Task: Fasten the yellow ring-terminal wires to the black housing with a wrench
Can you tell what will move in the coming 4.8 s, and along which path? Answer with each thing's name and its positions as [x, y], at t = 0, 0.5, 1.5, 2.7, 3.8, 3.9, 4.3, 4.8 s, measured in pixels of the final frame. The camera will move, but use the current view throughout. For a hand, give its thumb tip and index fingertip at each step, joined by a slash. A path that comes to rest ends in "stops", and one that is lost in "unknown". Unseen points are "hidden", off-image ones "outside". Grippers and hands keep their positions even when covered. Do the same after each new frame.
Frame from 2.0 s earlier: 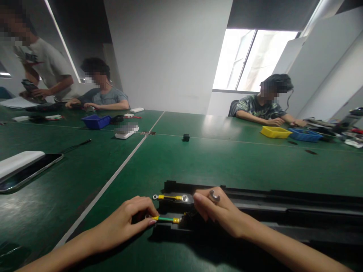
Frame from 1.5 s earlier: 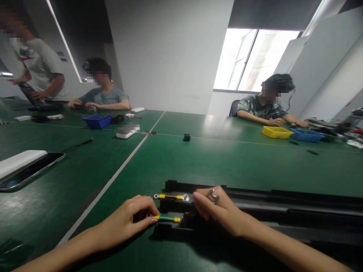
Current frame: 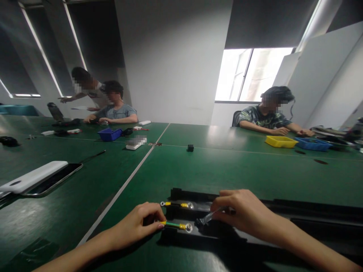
right hand: [214, 214]/[212, 215] [210, 213]/[206, 210] stops

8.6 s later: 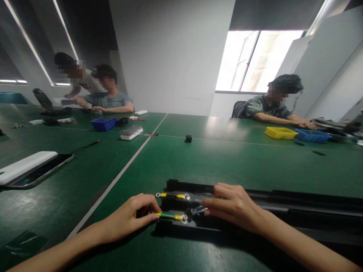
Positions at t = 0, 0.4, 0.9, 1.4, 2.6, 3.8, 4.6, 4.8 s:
metal socket wrench: [205, 208] [204, 208] [204, 208] [204, 209] [205, 208] [205, 203] [205, 203] [206, 200]
right hand: [206, 211]/[203, 205] [206, 212]/[202, 206] [206, 213]/[202, 206] [206, 214]/[202, 206] [207, 210]/[204, 204] [210, 203]/[197, 202] [214, 201]/[202, 198] [215, 200]/[202, 197]

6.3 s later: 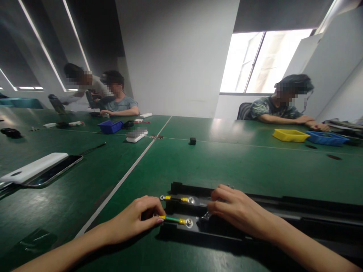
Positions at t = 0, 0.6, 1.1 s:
right hand: [213, 209]/[210, 212] [222, 217]/[214, 217] [217, 212]/[208, 213]

